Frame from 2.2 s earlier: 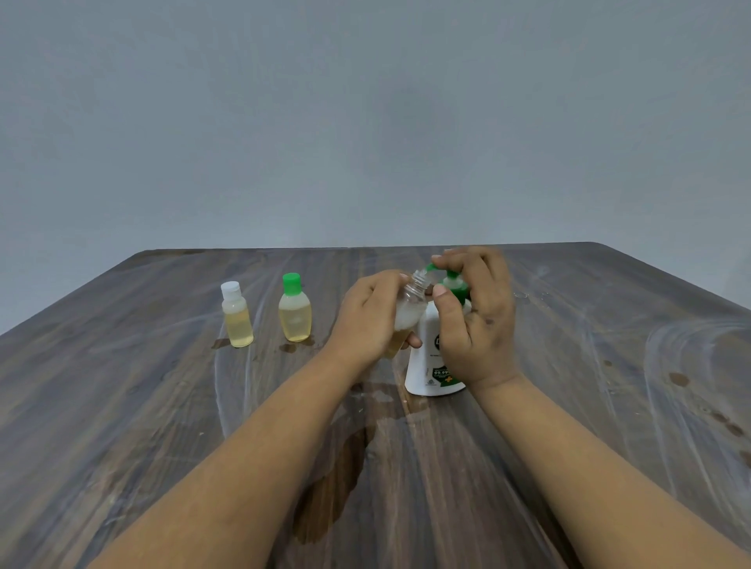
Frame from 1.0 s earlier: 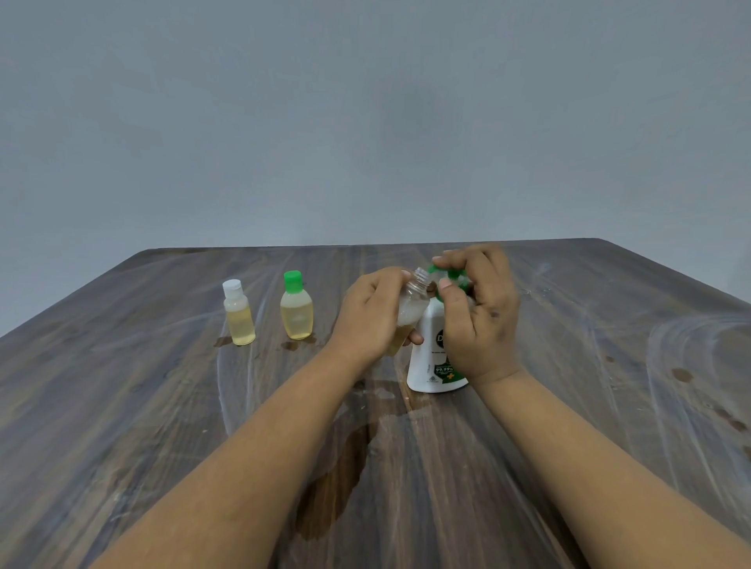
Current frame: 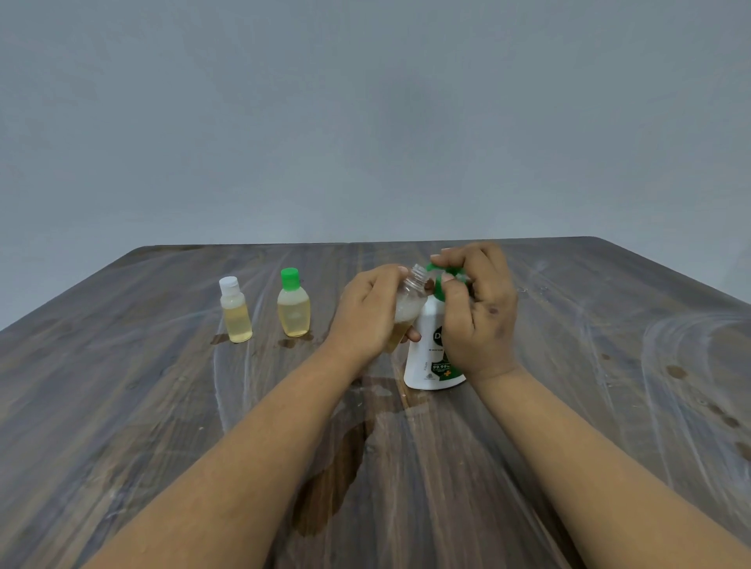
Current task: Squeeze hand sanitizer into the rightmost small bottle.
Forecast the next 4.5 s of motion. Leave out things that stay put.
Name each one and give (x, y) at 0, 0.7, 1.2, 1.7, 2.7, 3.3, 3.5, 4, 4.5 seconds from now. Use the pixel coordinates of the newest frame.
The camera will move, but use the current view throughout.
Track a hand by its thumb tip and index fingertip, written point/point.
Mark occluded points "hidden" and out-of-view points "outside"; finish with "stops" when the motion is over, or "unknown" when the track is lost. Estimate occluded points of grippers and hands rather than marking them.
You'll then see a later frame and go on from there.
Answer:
right hand: (452, 270)/(436, 264) (449, 280)/(437, 252) (446, 278)/(435, 252) (443, 281)/(435, 252) (444, 291)/(434, 253) (441, 290)/(435, 262) (443, 285)/(434, 264) (443, 280)/(433, 263) (449, 288)/(436, 262)

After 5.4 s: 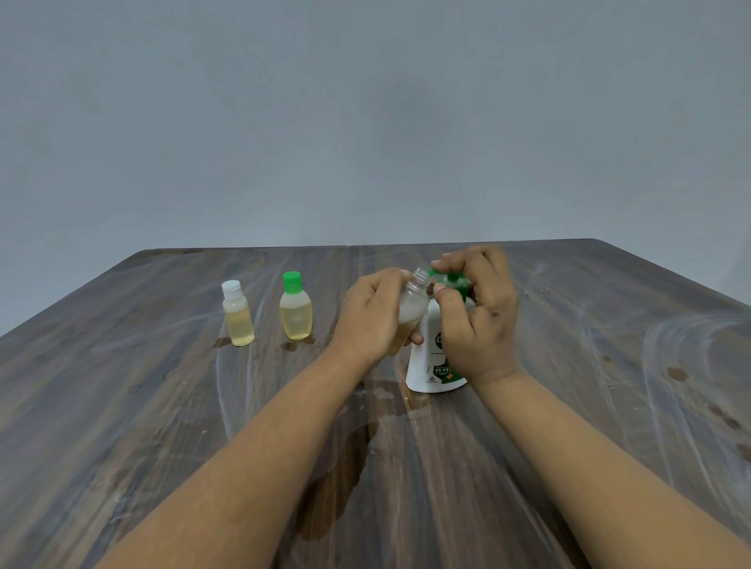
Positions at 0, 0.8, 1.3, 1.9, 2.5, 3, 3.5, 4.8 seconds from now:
right hand: (444, 281)/(437, 272) (443, 295)/(436, 259) (445, 299)/(438, 259) (448, 292)/(435, 265) (445, 286)/(436, 269) stops

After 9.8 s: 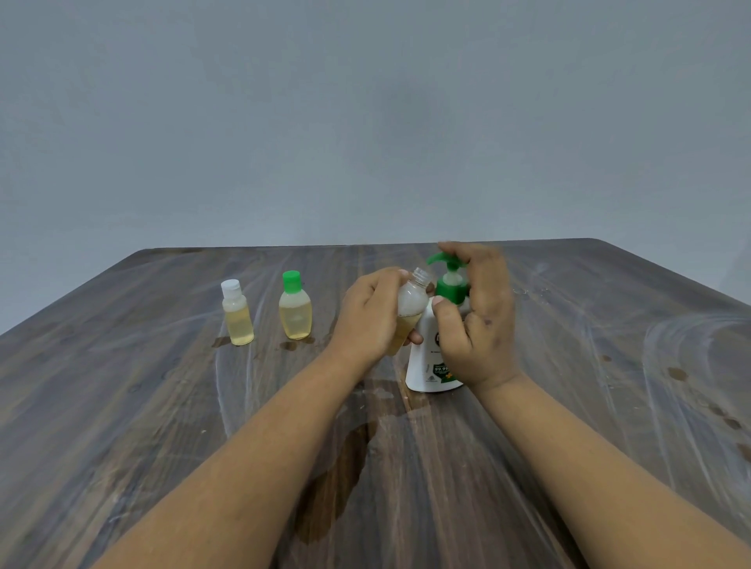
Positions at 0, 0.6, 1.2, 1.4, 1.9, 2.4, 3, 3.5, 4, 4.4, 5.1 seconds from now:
right hand: (439, 296)/(440, 252) (439, 285)/(436, 261) (440, 286)/(436, 267) (436, 292)/(435, 260) (434, 293)/(436, 257) (437, 296)/(435, 259) (442, 288)/(438, 259) (442, 290)/(438, 262) (439, 294)/(438, 262) (439, 298)/(438, 258) (434, 308)/(438, 254)

